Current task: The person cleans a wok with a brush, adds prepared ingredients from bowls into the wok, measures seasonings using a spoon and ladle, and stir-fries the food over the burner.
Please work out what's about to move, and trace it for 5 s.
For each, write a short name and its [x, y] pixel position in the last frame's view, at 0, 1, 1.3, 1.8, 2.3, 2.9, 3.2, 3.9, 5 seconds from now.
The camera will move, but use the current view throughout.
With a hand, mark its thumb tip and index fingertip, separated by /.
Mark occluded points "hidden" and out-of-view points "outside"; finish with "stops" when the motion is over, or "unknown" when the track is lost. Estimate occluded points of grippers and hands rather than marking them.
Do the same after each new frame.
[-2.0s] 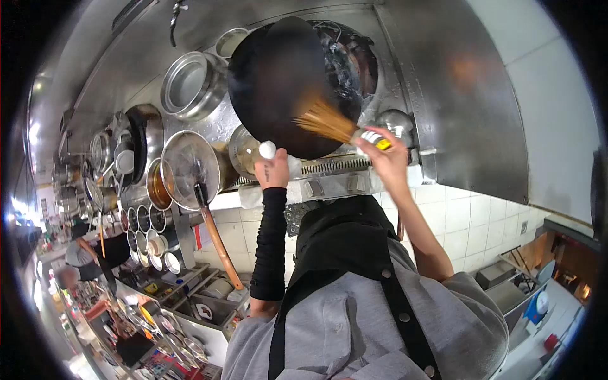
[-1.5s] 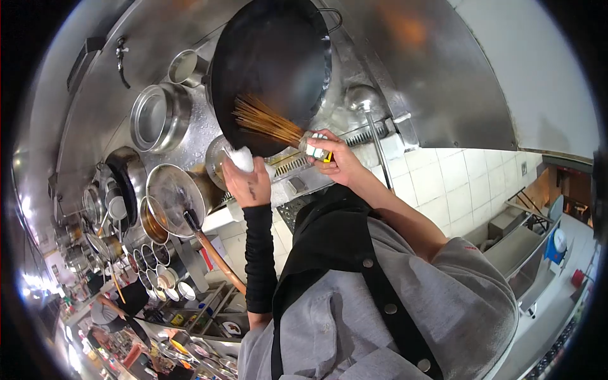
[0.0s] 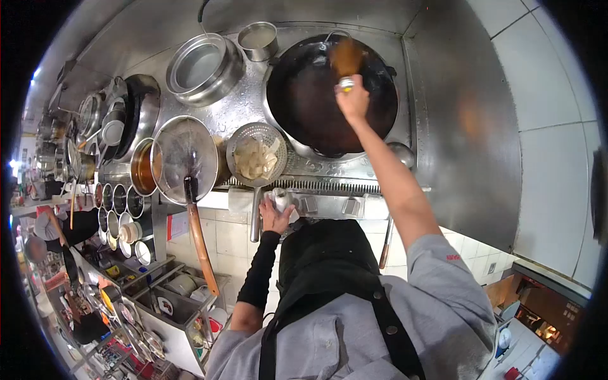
bamboo wok brush: [346, 68] [348, 95] [333, 110] [344, 103] [351, 103] [370, 185] stops
long steel ladle with wooden grip: [393, 204] [393, 204] [393, 204] [393, 204] [393, 204] [393, 204] [395, 202] [158, 213] [160, 189]
left hand: [291, 209]/[267, 196] [351, 214]/[353, 211] [353, 218]/[354, 215] [352, 220]/[354, 216] [336, 241]/[336, 240] [337, 168]/[335, 153] [347, 249]/[350, 227] [211, 275]/[184, 251] [205, 282]/[187, 258]
right hand: [336, 89]/[349, 80] [342, 112]/[347, 102] [323, 127]/[325, 117] [337, 116]/[341, 107] [344, 124]/[351, 112] [364, 206]/[366, 203] [386, 227]/[391, 229] [173, 235]/[171, 222] [172, 201]/[171, 197]

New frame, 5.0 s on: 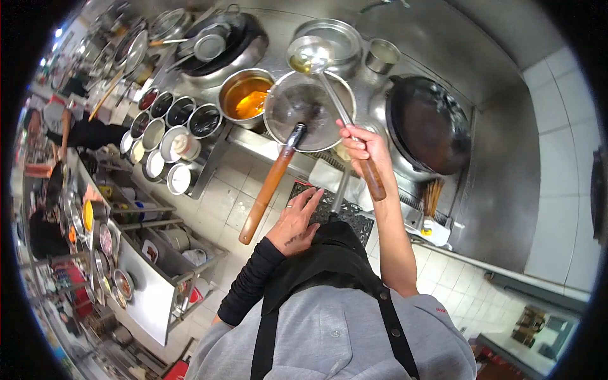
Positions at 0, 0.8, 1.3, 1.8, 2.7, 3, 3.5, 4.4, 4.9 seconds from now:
long steel ladle with wooden grip: [339, 109] [464, 219] hidden hidden hidden hidden hidden [444, 204] [440, 220]
small steel mushroom bowl: hidden hidden [119, 297] [119, 297] [119, 297] [119, 297] [111, 295] [150, 210] [374, 141]
steel meat bowl: [123, 283] [123, 283] [123, 283] [123, 283] [137, 287] stops
handful of sliced red onion: hidden hidden hidden hidden [116, 231] [110, 227] [101, 220] [423, 141] [425, 134]
left hand: [315, 225]/[321, 189] [352, 255]/[359, 219] [231, 284]/[219, 261] [143, 298]/[140, 291] [146, 300]/[142, 301] [127, 301]/[130, 300] [118, 304]/[118, 307] [144, 237]/[137, 232] [340, 145]/[337, 139]
right hand: [353, 126]/[343, 123] [448, 238]/[456, 228] [397, 248]/[400, 243] [204, 245]/[208, 243] [107, 237]/[105, 238] [99, 240]/[100, 239] [87, 231]/[87, 231] [426, 135]/[428, 134] [474, 171]/[480, 162]

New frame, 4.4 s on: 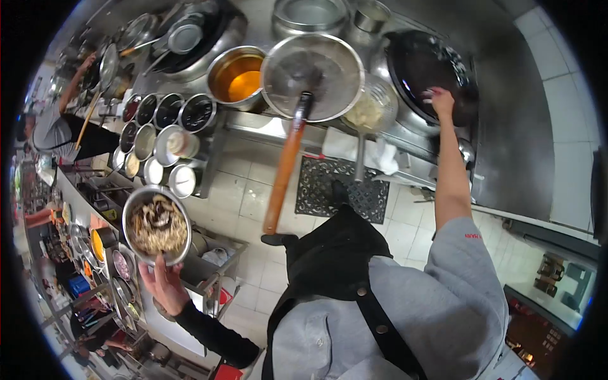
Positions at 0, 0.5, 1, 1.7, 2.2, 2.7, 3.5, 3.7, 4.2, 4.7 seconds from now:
long steel ladle with wooden grip: [465, 157] [463, 174] [460, 189] [452, 187] [476, 181] [506, 179] [506, 189] [506, 167] [500, 144] [494, 144]
small steel mushroom bowl: [157, 225] [400, 96] [457, 71] [426, 37] [160, 273] [177, 332] stops
steel meat bowl: [165, 306] [165, 306] [165, 306] [165, 306] [165, 306] [165, 306] [148, 225] [347, 69] [462, 49] [409, 32]
left hand: [158, 257]/[149, 253] [365, 104]/[361, 98] [443, 70]/[442, 67] [393, 45]/[388, 39] [168, 280]/[167, 283] [181, 335]/[181, 332] [159, 257]/[156, 257] [328, 100]/[324, 95] [452, 59]/[458, 51] [395, 46]/[392, 43]
right hand: [435, 87]/[437, 86] [493, 119]/[497, 110] [457, 229]/[460, 223] [435, 223]/[448, 217] [444, 210]/[444, 215] [463, 189]/[460, 198] [469, 204]/[464, 215] [482, 203]/[481, 206] [502, 180]/[503, 185] [485, 167]/[486, 166]

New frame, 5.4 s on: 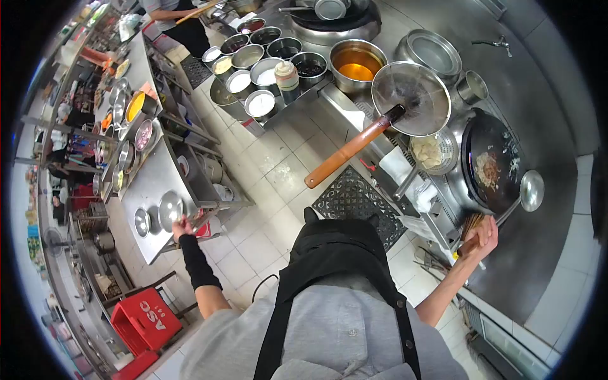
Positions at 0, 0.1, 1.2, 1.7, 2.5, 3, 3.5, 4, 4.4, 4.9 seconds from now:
black wok: [494, 163] [494, 163] [494, 163] [494, 163] [494, 163] [489, 170] [480, 178] [481, 183] [483, 176] [486, 176]
long steel ladle with wooden grip: [503, 217] [505, 209] [401, 117] [505, 219] [507, 239] [498, 219] [499, 231] [497, 250] [501, 246] [499, 225]
steel meat bowl: [172, 211] [166, 216] [151, 209] stops
left hand: [176, 217]/[178, 214] [167, 223]/[170, 220] [269, 203]/[278, 202] [400, 233]/[400, 237] [460, 258]/[452, 262] [481, 219]/[476, 218] [474, 224]/[471, 222] [476, 226]/[474, 224] [478, 217]/[477, 216] [475, 222]/[474, 221]
right hand: [493, 218]/[491, 230] [486, 213]/[485, 223] [384, 149]/[386, 144] [490, 237]/[492, 233] [495, 263]/[504, 255] [487, 248]/[495, 235] [490, 259]/[497, 247] [491, 268]/[498, 254] [492, 270]/[499, 255] [488, 248]/[496, 238]

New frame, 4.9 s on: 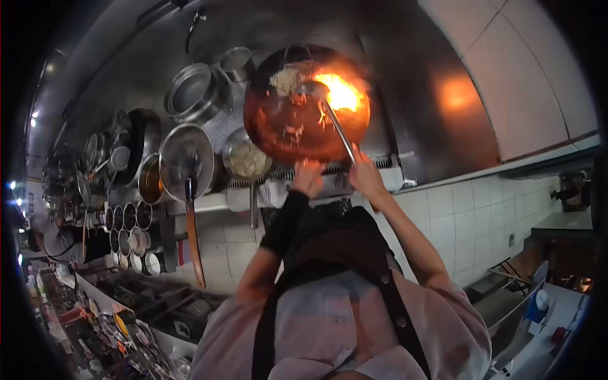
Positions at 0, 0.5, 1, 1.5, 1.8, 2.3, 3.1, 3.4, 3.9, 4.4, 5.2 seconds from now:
black wok: [307, 106] [305, 106] [309, 98] [301, 88] [301, 88] [301, 88] [301, 88] [301, 88] [301, 88] [301, 88] [306, 103]
long steel ladle with wooden grip: [342, 135] [342, 132] [345, 138] [342, 109] [231, 152] [108, 249] [106, 250] [98, 225] [240, 113] [332, 109] [323, 129]
left hand: [322, 164]/[322, 163] [322, 156]/[321, 156] [327, 140]/[323, 145] [315, 152]/[312, 134] [207, 229]/[198, 212] [151, 302]/[145, 293] [143, 312]/[138, 305] [140, 298]/[134, 288] [166, 255]/[161, 238] [292, 146]/[293, 133] [314, 159]/[316, 163]
right hand: [357, 164]/[355, 146] [362, 166]/[359, 147] [364, 166]/[360, 144] [351, 143]/[347, 136] [243, 186]/[240, 178] [115, 249]/[116, 248] [108, 250]/[109, 249] [102, 226]/[103, 227] [248, 132]/[249, 129] [333, 129]/[336, 112] [347, 169]/[343, 139]

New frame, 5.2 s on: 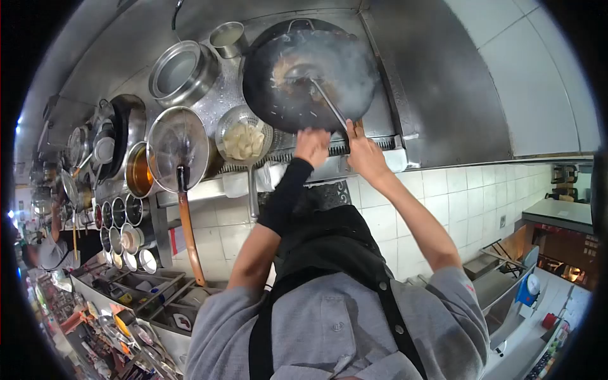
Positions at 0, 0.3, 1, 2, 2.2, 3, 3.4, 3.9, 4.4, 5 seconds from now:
black wok: [309, 81] [308, 80] [306, 93] [304, 66] [304, 67] [309, 81] [306, 78] [294, 63] stops
long steel ladle with wooden grip: [334, 110] [359, 143] [356, 132] [326, 93] [324, 105] [350, 133] [359, 128] [312, 138] [142, 304] [142, 295]
left hand: [322, 142]/[324, 146] [326, 134]/[326, 136] [320, 155]/[322, 153] [320, 114]/[318, 117] [319, 114]/[317, 117] [325, 128]/[327, 129] [322, 131]/[323, 129] [261, 233]/[264, 215] [182, 337]/[175, 329] [207, 357]/[208, 353]
right hand: [360, 154]/[356, 122] [385, 171]/[376, 139] [380, 173]/[372, 141] [337, 117]/[333, 96] [352, 134]/[343, 107] [376, 164]/[364, 130] [383, 178]/[380, 143] [316, 154]/[316, 153] [165, 316]/[161, 310] [151, 298]/[152, 296]

